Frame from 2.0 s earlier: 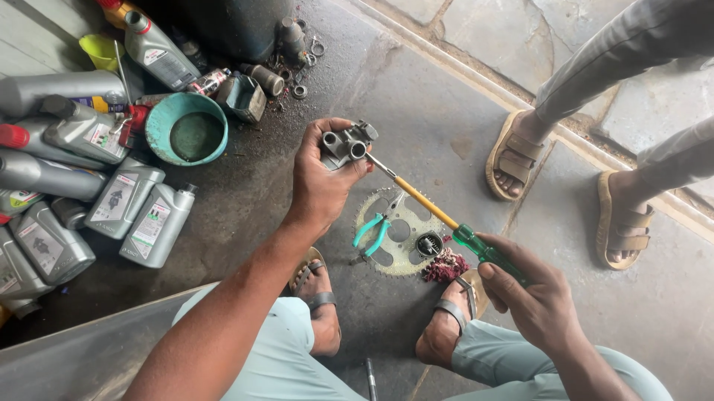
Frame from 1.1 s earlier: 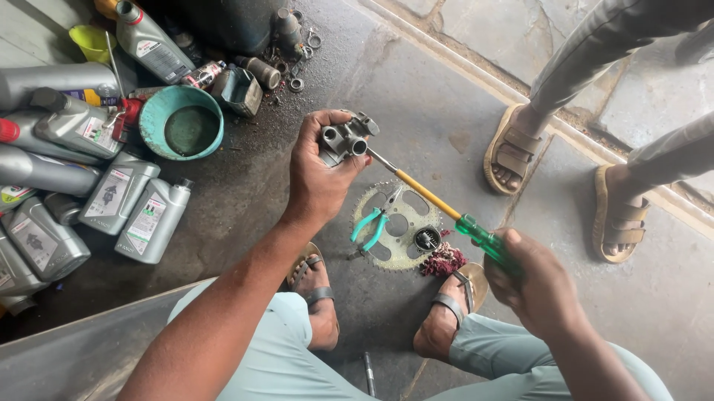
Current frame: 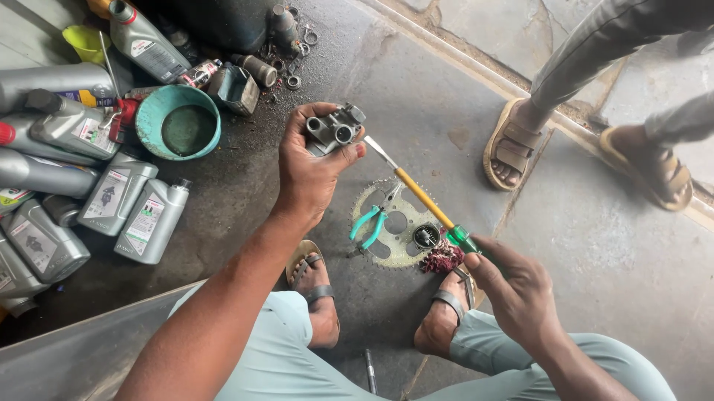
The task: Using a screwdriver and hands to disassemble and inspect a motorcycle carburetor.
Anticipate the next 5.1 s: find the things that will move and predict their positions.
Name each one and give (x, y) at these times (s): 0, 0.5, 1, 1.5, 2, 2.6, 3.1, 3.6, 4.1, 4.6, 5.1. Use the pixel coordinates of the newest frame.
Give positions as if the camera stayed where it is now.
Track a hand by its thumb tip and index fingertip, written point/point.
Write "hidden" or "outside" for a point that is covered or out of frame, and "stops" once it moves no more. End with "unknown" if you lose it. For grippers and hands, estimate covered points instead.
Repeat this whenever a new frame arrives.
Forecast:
grey metal carburetor: (334, 129) (344, 134) (346, 135) (353, 141) (354, 143) (351, 141) (346, 141) stops
green and yellow screwdriver: (440, 216) (440, 220) (439, 220) (437, 229) (430, 233) (439, 224) (448, 220) stops
left hand: (358, 144)/(340, 112) (370, 152)/(349, 116) (373, 155)/(351, 116) (372, 156)/(356, 121) (376, 162)/(359, 126) (373, 160)/(356, 126) (370, 159)/(349, 123) stops
right hand: (471, 260)/(470, 243) (473, 258)/(471, 245) (475, 259)/(468, 247) (466, 264)/(458, 249) (464, 262)/(441, 245) (453, 259)/(454, 224) (509, 258)/(481, 236) (481, 267)/(476, 239) (506, 247)/(477, 238) (489, 258)/(482, 238) (470, 260)/(478, 235)

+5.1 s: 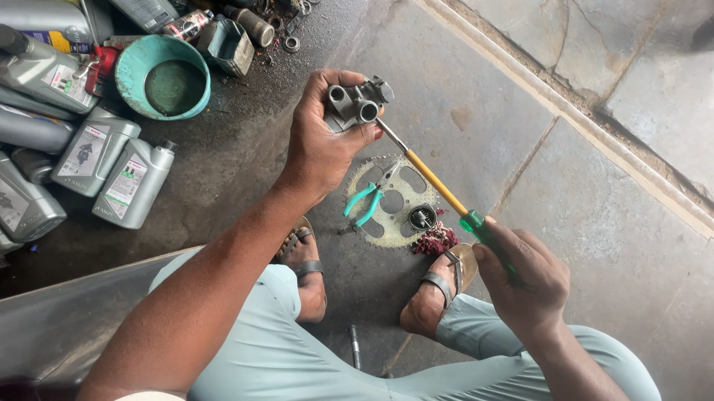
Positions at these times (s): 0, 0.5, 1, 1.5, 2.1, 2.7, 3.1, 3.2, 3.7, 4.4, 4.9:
grey metal carburetor: (357, 104) (357, 105) (357, 102) (352, 96) (345, 87) (350, 87) (342, 100) (348, 103) stops
green and yellow screwdriver: (454, 200) (453, 199) (455, 198) (456, 195) (456, 199) (452, 194) (437, 200) (442, 203) (430, 203) (426, 207) (437, 203)
left hand: (380, 123)/(362, 85) (378, 123)/(360, 85) (379, 124)/(361, 84) (373, 123)/(358, 77) (363, 120)/(349, 67) (368, 122)/(353, 72) (364, 131)/(351, 82) (367, 131)/(354, 83) (369, 131)/(356, 86) (367, 121)/(357, 73) (370, 123)/(359, 75)
right hand: (476, 245)/(488, 220) (477, 245)/(487, 220) (476, 243)/(485, 220) (474, 245)/(491, 214) (482, 243)/(497, 222) (478, 239)/(496, 220) (467, 249)/(479, 221) (468, 254)/(480, 223) (453, 245)/(457, 222) (459, 236)/(440, 221) (459, 242)/(460, 218)

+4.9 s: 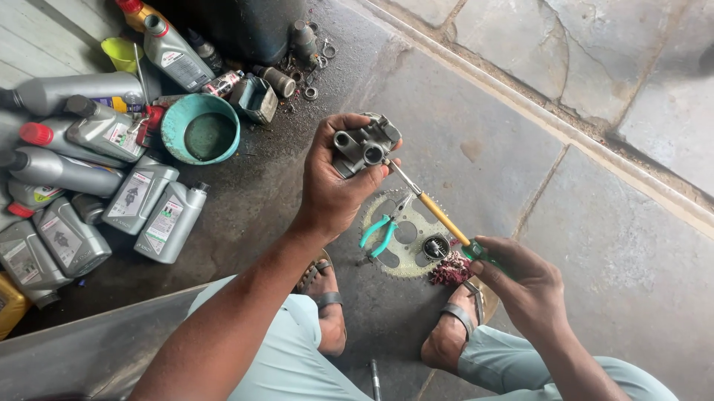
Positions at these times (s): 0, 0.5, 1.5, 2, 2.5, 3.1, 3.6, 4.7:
grey metal carburetor: (365, 146) (362, 140) (371, 144) (418, 195) (404, 169) (419, 194) (421, 197) (436, 208)
green and yellow screwdriver: (455, 232) (457, 231) (454, 241) (537, 236) (537, 196) (518, 218) (471, 238) (471, 238)
left hand: (383, 163)/(369, 122) (381, 165)/(368, 119) (388, 168)/(377, 124) (420, 198)/(417, 186) (395, 163)/(399, 159) (386, 163)/(420, 172) (386, 162)/(426, 177) (407, 170)/(441, 185)
right hand: (479, 270)/(480, 245) (481, 267)/(482, 244) (491, 265)/(456, 261) (481, 284)/(469, 277) (536, 204)/(527, 204) (514, 231)/(526, 212) (482, 266)/(495, 255) (459, 247)/(460, 237)

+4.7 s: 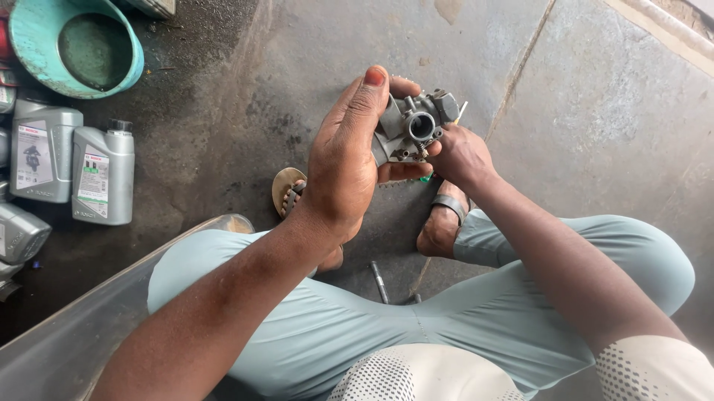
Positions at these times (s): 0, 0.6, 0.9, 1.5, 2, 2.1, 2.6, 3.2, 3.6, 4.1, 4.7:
grey metal carburetor: (412, 127) (406, 128) (404, 125) (411, 130) (418, 132) (418, 131) (409, 131) (409, 136) (410, 140) (417, 149) (409, 151)
cylindrical throttle slide with needle: hidden hidden hidden (475, 109) (506, 112) (508, 120) (511, 114) (508, 116) (491, 135) (480, 160) (434, 161)
left hand: (365, 80)/(413, 93) (361, 79)/(408, 93) (358, 79)/(405, 92) (373, 86)/(411, 97) (386, 87)/(417, 97) (385, 88)/(417, 99) (382, 91)/(412, 106) (383, 93)/(414, 107) (385, 97)/(414, 112) (401, 112)/(420, 109) (396, 110)/(410, 110)
right hand: (431, 156)/(430, 144) (442, 117)/(444, 110) (446, 123)/(445, 107) (486, 125)/(485, 98) (518, 124)/(514, 104) (519, 130)/(515, 110) (525, 132)/(521, 107) (528, 125)/(525, 109) (501, 152)/(502, 121) (482, 178)/(488, 153) (436, 172)/(451, 154)

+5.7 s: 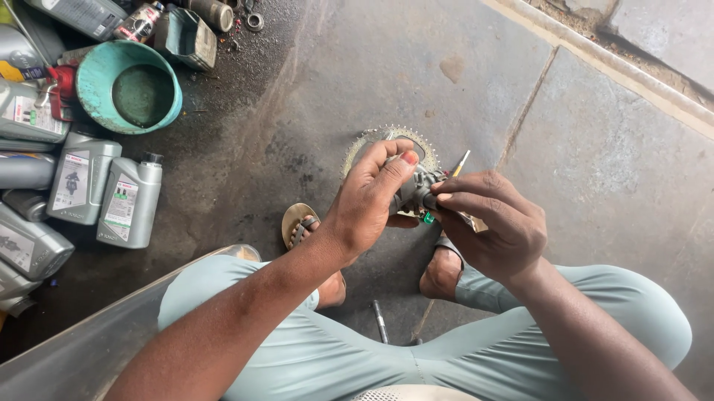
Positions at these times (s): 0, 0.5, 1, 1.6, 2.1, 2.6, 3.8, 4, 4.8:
left hand: (404, 157)/(412, 150) (406, 159)/(415, 153) (405, 156)/(416, 153) (411, 161)/(414, 146) (410, 159)/(413, 148) (409, 158)/(405, 145) (390, 143)/(410, 162) (379, 137)/(400, 156) (385, 141)/(407, 157)
right hand: (432, 210)/(440, 197) (429, 215)/(437, 199) (429, 214)/(437, 202) (426, 215)/(448, 193) (427, 213)/(442, 197) (427, 212)/(441, 193) (493, 170)/(501, 150) (501, 137)/(507, 131) (426, 195)/(431, 190)

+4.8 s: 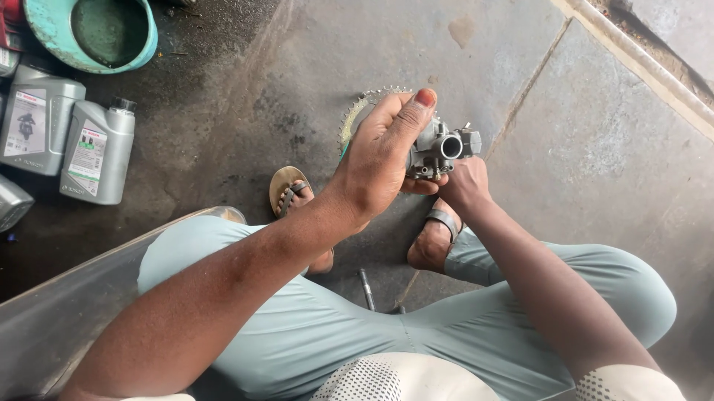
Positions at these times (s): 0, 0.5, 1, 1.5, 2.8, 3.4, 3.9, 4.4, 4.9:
grey metal carburetor: (440, 149) (441, 158) (439, 154) (441, 154) (434, 146) (435, 156) (436, 155) (421, 143) (429, 143)
metal coil spring: hidden hidden hidden hidden (550, 139) (462, 165) (454, 165) hidden hidden
left hand: (421, 95)/(431, 118) (425, 115)/(440, 113) (425, 109)/(437, 111) (429, 115)/(436, 99) (422, 100)/(433, 113) (424, 112)/(431, 114) (427, 114)/(431, 112) (449, 154)/(425, 114) (453, 170)/(429, 108)
right hand: (427, 166)/(433, 162) (425, 165)/(430, 158) (424, 166)/(429, 158) (422, 170)/(432, 160) (569, 147)/(585, 120) (469, 178)/(482, 168) (458, 177)/(467, 167) (452, 171)/(461, 159) (481, 158)/(498, 117)

